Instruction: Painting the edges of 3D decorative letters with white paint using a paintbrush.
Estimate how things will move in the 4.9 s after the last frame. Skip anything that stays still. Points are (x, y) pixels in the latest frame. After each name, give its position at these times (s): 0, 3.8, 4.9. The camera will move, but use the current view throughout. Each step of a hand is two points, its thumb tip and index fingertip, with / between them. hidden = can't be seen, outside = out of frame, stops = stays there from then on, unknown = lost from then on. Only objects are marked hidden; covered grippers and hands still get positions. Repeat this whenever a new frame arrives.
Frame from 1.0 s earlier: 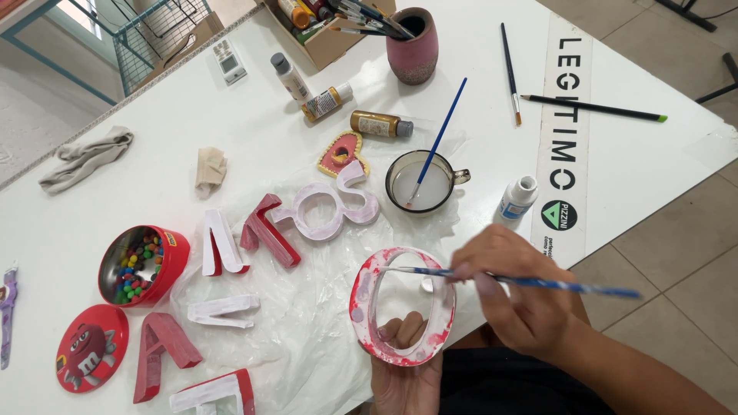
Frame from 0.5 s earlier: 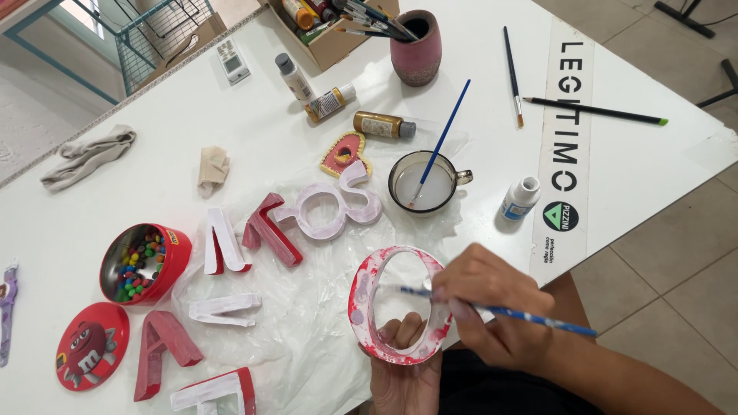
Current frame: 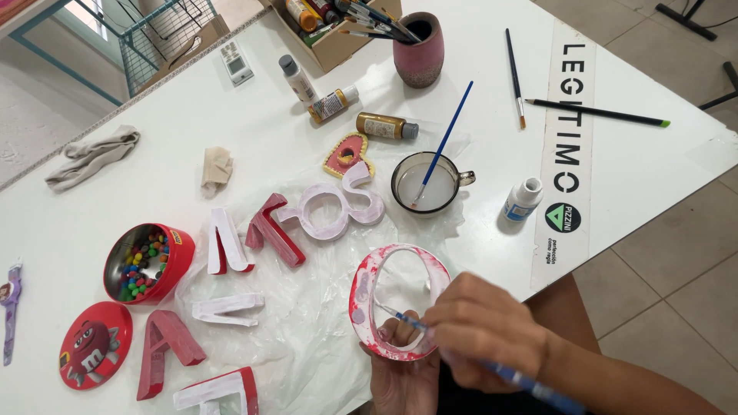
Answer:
large red and white letter O: (400, 302) hidden outside
left hand: (373, 344)/(384, 343) outside outside

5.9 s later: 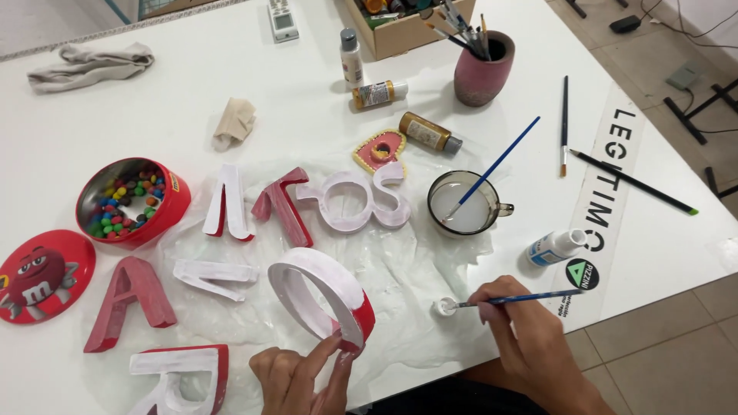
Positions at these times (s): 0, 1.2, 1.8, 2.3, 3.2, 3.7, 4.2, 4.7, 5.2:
large red and white letter O: (321, 301) (370, 297) (330, 343) (337, 352) (359, 339) (384, 345) (360, 409) (361, 407) (356, 402)
paint-stained blue paintbrush: (514, 299) (544, 330) (517, 371) (473, 384) (448, 366) (466, 370) (479, 379) (481, 389) (483, 406)
left hand: (348, 346)/(335, 336) (376, 346)/(363, 337) (305, 396)/(317, 391) (321, 396)/(321, 401) unknown
right hand: (489, 305)/(479, 303) (518, 334)/(488, 312) (514, 378)/(506, 361) (479, 403)/(467, 401) (396, 381)/(401, 329) (399, 374)/(407, 319) outside/(461, 405) outside outside

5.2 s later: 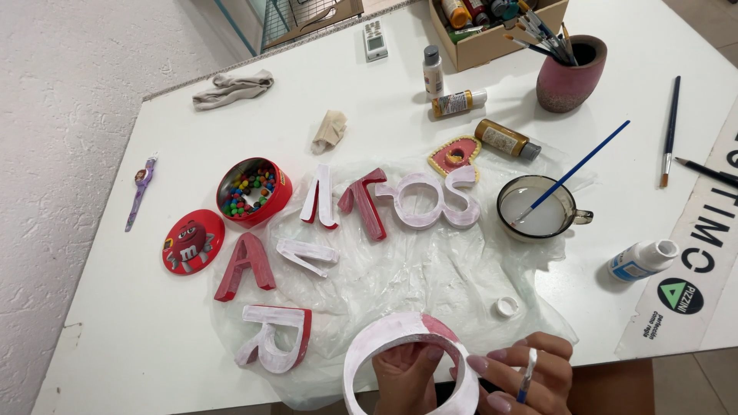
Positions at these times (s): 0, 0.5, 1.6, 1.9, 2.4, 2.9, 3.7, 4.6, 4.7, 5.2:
large red and white letter O: (411, 369) (407, 370) (388, 353) (387, 354) (387, 355) (388, 356) (389, 356) (395, 368) (403, 371) (428, 379)
paint-stained blue paintbrush: (526, 383) (523, 391) (530, 309) (539, 299) (536, 300) (509, 373) (508, 376) (552, 367) (546, 373) (487, 392)
left hand: (441, 346)/(419, 330) (433, 346)/(439, 345) (425, 337)/(429, 330) (425, 339)/(430, 336) (428, 342)/(432, 335) (428, 341)/(431, 335) (429, 341)/(435, 336) (433, 341)/(430, 357) (434, 340)/(434, 363) (444, 354)/(439, 337)
right hand: (488, 393)/(495, 395) (481, 390)/(487, 397) (494, 327)/(474, 343) (495, 319)/(476, 333) (484, 322)/(471, 331) (475, 365)/(456, 352) (469, 365)/(453, 356) (486, 366)/(468, 372) (483, 362)/(469, 361) (474, 394)/(474, 378)

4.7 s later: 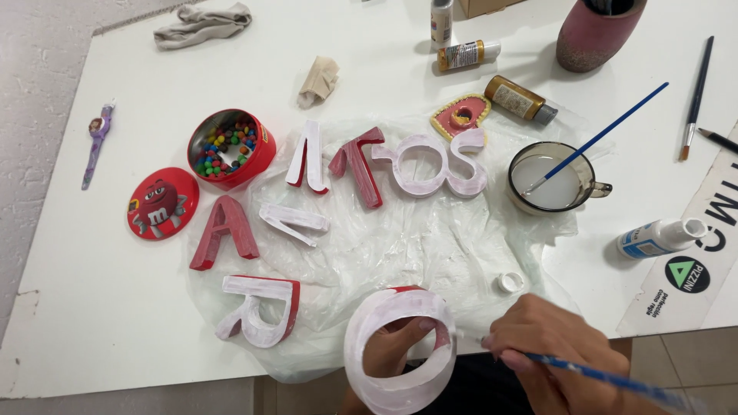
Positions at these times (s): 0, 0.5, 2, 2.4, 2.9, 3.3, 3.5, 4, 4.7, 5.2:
large red and white letter O: (400, 350) (428, 359) (457, 362) (449, 361) (448, 361) (447, 359) (451, 361) (448, 360) (449, 358) (450, 354)
paint-stained blue paintbrush: (577, 369) (501, 382) (546, 375) (542, 383) (524, 386) (511, 379) (558, 384) (565, 378) (546, 388) (512, 371)
left hand: (435, 318)/(433, 342) (444, 333)/(440, 316) (443, 315)/(442, 308) (442, 317)/(442, 306) stops
right hand: (503, 355)/(484, 350) (488, 386)/(485, 366) (483, 361)/(483, 352) (485, 364)/(485, 358) (473, 371)/(480, 365) (488, 376)/(484, 359) (488, 367)/(486, 363) (488, 361)/(488, 357) (498, 372)/(495, 363) (488, 379)/(492, 364)

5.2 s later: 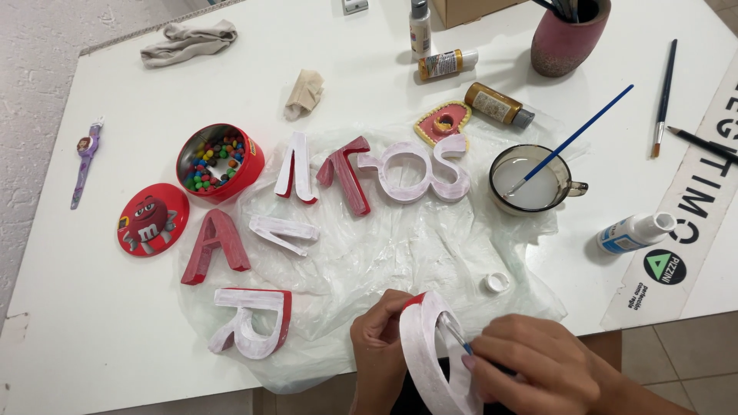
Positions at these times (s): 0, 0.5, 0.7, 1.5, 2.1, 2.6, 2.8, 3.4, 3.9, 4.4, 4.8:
large red and white letter O: (441, 355) (429, 352) (433, 353) (435, 353) (426, 349) (394, 337) (405, 317) (412, 266) (408, 296) stops
paint-stained blue paintbrush: (496, 367) (497, 365) (504, 373) (500, 364) (503, 365) (606, 310) (591, 291) (589, 302) (613, 303) (597, 303) (630, 328)
left hand: (430, 322)/(428, 305) (436, 321)/(427, 304) (434, 323)/(429, 301) (436, 322)/(429, 304) (434, 319)/(420, 328) (378, 330)/(369, 305) (364, 299)/(351, 289) (376, 272)/(379, 291) (395, 347)/(331, 319) (418, 386)/(416, 384) (416, 368)/(416, 373)
right hand: (473, 376)/(477, 361) (486, 368)/(480, 354) (504, 385)/(489, 360) (475, 369)/(468, 338) (501, 388)/(482, 357) (642, 328)/(622, 313) (615, 302)/(603, 290) (596, 306)/(581, 319) (661, 313)/(631, 299) (632, 309)/(618, 298) (624, 353)/(625, 356)

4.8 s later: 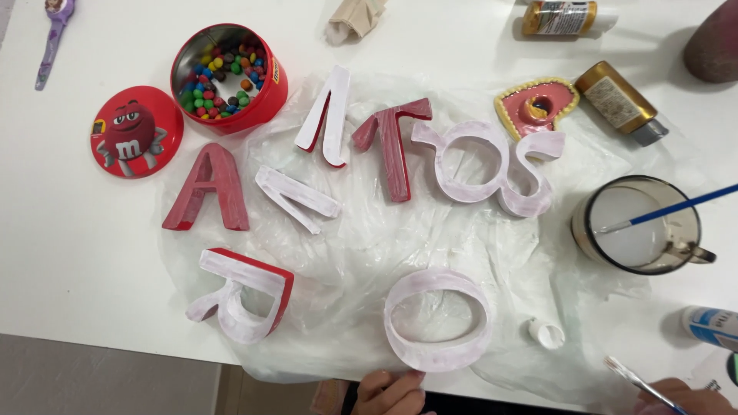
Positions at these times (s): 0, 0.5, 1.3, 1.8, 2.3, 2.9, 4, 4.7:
large red and white letter O: (436, 320) (436, 320) (436, 320) (440, 320) (416, 285) (401, 254) stops
paint-stained blue paintbrush: (652, 390) (637, 398) outside outside outside outside (448, 297) (491, 325)
left hand: (425, 401)/(421, 401) (414, 394)/(418, 402) outside outside/(429, 375) outside/(429, 384) outside/(288, 404) (403, 367)/(403, 368) (344, 394)/(368, 382)
right hand: (637, 414)/(633, 413) outside outside outside outside (520, 412)/(506, 401) (418, 288)/(427, 284) (479, 308)/(478, 302)

